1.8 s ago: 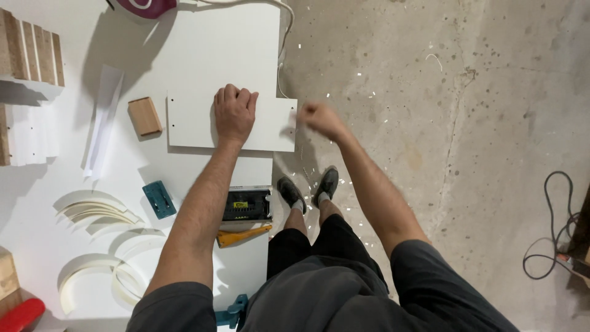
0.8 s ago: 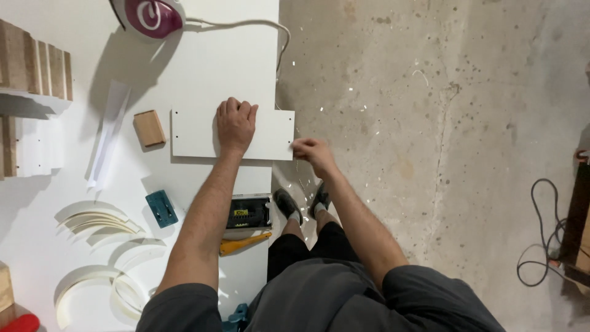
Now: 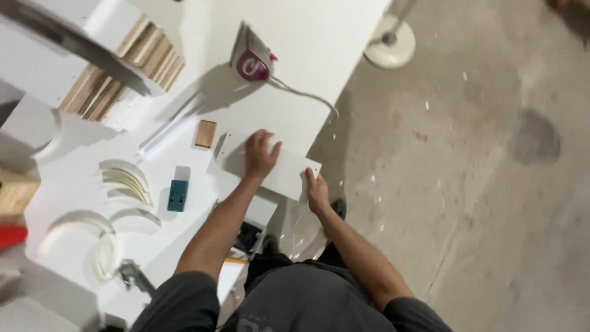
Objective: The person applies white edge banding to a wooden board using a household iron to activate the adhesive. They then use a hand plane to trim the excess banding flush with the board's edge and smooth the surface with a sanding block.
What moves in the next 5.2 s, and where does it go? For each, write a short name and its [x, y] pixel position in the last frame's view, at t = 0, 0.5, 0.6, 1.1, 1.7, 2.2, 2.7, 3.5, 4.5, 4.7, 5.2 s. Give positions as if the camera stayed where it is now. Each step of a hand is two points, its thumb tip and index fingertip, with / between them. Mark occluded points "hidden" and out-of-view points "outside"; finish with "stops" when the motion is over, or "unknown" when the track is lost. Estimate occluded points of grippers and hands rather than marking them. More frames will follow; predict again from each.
white laminated board with drilled holes: [269, 166] [258, 178] [250, 178] [242, 159] [228, 157] [226, 158] [224, 165] stops
white edge banding strip: hidden hidden hidden hidden hidden hidden hidden [129, 225] [234, 163] [223, 162] [224, 162]
left hand: [280, 143]/[272, 134] [200, 209]/[205, 213] [202, 216]/[209, 220] [232, 208]/[231, 210] [231, 211]/[235, 210] [214, 220]/[225, 210] [237, 216]/[227, 216] [144, 224]/[143, 223] [236, 212]/[232, 217] [227, 213]/[222, 217] [228, 215]/[224, 217]
right hand: [308, 167]/[304, 174] [289, 122]/[289, 127] [281, 122]/[280, 124] [247, 101]/[249, 100] [215, 100]/[226, 111] [240, 119]/[227, 110] [229, 116]/[230, 111] [262, 152]/[268, 154] [223, 106]/[225, 105] [214, 109]/[217, 107] [217, 108]/[214, 108]

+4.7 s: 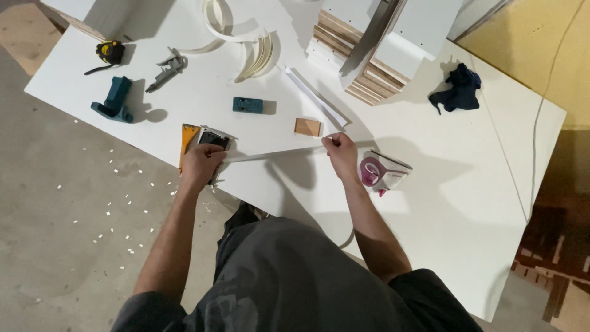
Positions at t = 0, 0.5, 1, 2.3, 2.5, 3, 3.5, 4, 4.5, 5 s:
folded white paper strip: [316, 98] [316, 98] [316, 98] [309, 92] [276, 143] [278, 144] [282, 145] [289, 146] [296, 143] [295, 144]
purple and white clothes iron: [382, 172] [382, 172] [382, 172] [382, 172] [382, 172] [382, 172] [382, 172] [382, 172] [382, 172] [378, 152]
left hand: [225, 156]/[221, 150] [223, 157]/[222, 152] [223, 154]/[219, 149] [285, 98]/[288, 97] [263, 131]/[268, 134] [260, 138]/[263, 132] [275, 148]/[278, 148] [290, 147]/[292, 147] stops
right hand: [324, 139]/[327, 141] [325, 141]/[326, 137] [324, 140]/[324, 138] [324, 140]/[324, 137] [325, 139]/[324, 138] [322, 139]/[323, 136] [328, 138]/[332, 135] [326, 147]/[324, 145] [351, 196]/[362, 197] [374, 165]/[387, 170]

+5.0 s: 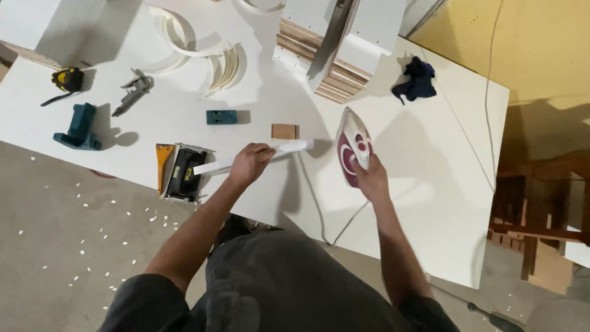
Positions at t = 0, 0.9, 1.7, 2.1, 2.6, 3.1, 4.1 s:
white laminated board with drilled holes: [253, 160] [253, 161] [226, 166] [227, 164] [251, 162] [247, 161] [211, 172]
white edge banding strip: [251, 158] [206, 168] [202, 170] stops
folded white paper strip: [275, 150] [262, 156] [223, 164] [223, 164] [223, 164] [223, 164] [208, 169]
purple and white clothes iron: [354, 148] [302, 143] [248, 157] [252, 156] [311, 141] [287, 147] [227, 163]
left hand: [270, 155]/[272, 156] [254, 159]/[258, 156] [207, 174]/[184, 171] [220, 165]/[184, 168] [221, 166]/[183, 169] [216, 170]/[187, 176] [205, 176]/[205, 179]
right hand: [352, 160]/[365, 163] [295, 142]/[313, 133] [234, 158]/[257, 144] [240, 156]/[261, 142] [302, 140]/[323, 130] [278, 146]/[298, 134] [211, 163]/[235, 148]

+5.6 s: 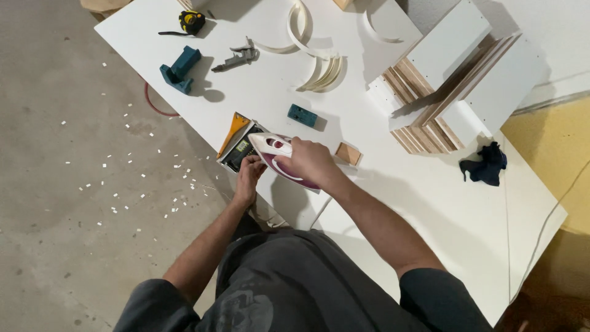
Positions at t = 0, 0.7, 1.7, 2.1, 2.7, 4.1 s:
white laminated board with drilled holes: hidden [289, 165] [273, 163] [270, 162] [288, 168] [323, 172]
folded white paper strip: hidden [284, 160] [270, 158] [267, 158] [282, 161] [329, 170]
purple and white clothes iron: [285, 160] [325, 168] [305, 163] [300, 163] [324, 165] [398, 186]
left hand: [253, 165]/[258, 158] [253, 166]/[259, 159] [251, 166]/[257, 159] [253, 168]/[257, 159] [274, 166]/[270, 173] [306, 166]/[304, 173]
right hand: [277, 157]/[296, 151] [317, 167]/[338, 162] [296, 162]/[315, 157] [289, 163]/[310, 158] [317, 166]/[336, 163] [397, 185]/[411, 186]

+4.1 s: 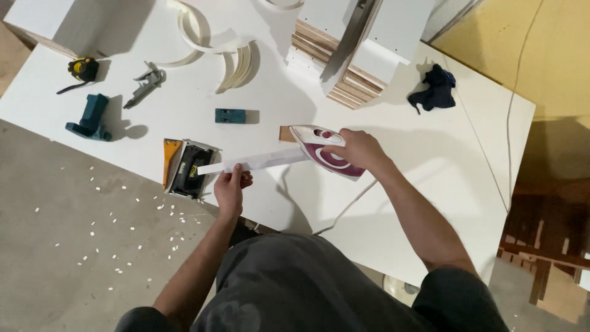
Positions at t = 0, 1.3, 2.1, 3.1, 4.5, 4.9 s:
white laminated board with drilled holes: [258, 165] [257, 159] [258, 161] [258, 158] [253, 160] [235, 163]
white edge banding strip: [210, 169] [210, 169] [260, 159] [210, 169] [255, 159] [229, 164]
folded white paper strip: [267, 160] [304, 110] stops
purple and white clothes iron: [327, 150] [371, 160] stops
small wooden block: [288, 134] [288, 134] [308, 144] [214, 168] [309, 147] [244, 162]
left hand: [238, 165]/[241, 173] [207, 186]/[194, 176] [217, 175]/[213, 165] stops
right hand: [323, 150]/[342, 145] [324, 144]/[327, 150] [307, 155]/[311, 136] [214, 175]/[212, 156] [309, 159]/[308, 140] [246, 171]/[243, 152]

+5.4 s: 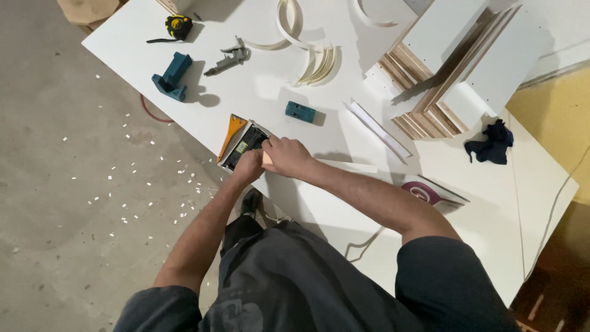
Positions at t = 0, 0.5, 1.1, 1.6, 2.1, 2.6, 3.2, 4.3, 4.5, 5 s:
small wooden block: [267, 159] [348, 166] [359, 139] [335, 129] [346, 133] stops
teal end trimmer with plunger knob: [172, 76] [172, 76] [172, 76] [172, 76] [178, 79] [259, 187] [270, 162] [268, 154] [258, 164] [172, 217]
left hand: [269, 163]/[267, 159] [277, 165]/[275, 155] [275, 160]/[275, 151] [210, 130]/[206, 121] [186, 100]/[156, 69] [253, 189]/[246, 160] [264, 164]/[255, 144] [277, 149]/[266, 154] [260, 170]/[250, 162] [169, 219]/[135, 210]
right hand: [263, 165]/[268, 144] [348, 173]/[351, 156] [357, 139]/[362, 133] [330, 129]/[336, 130] [289, 177]/[293, 181] [277, 197]/[280, 157] [286, 173]/[286, 158] [278, 167]/[285, 156] [275, 159]/[283, 150] [276, 154]/[284, 144]

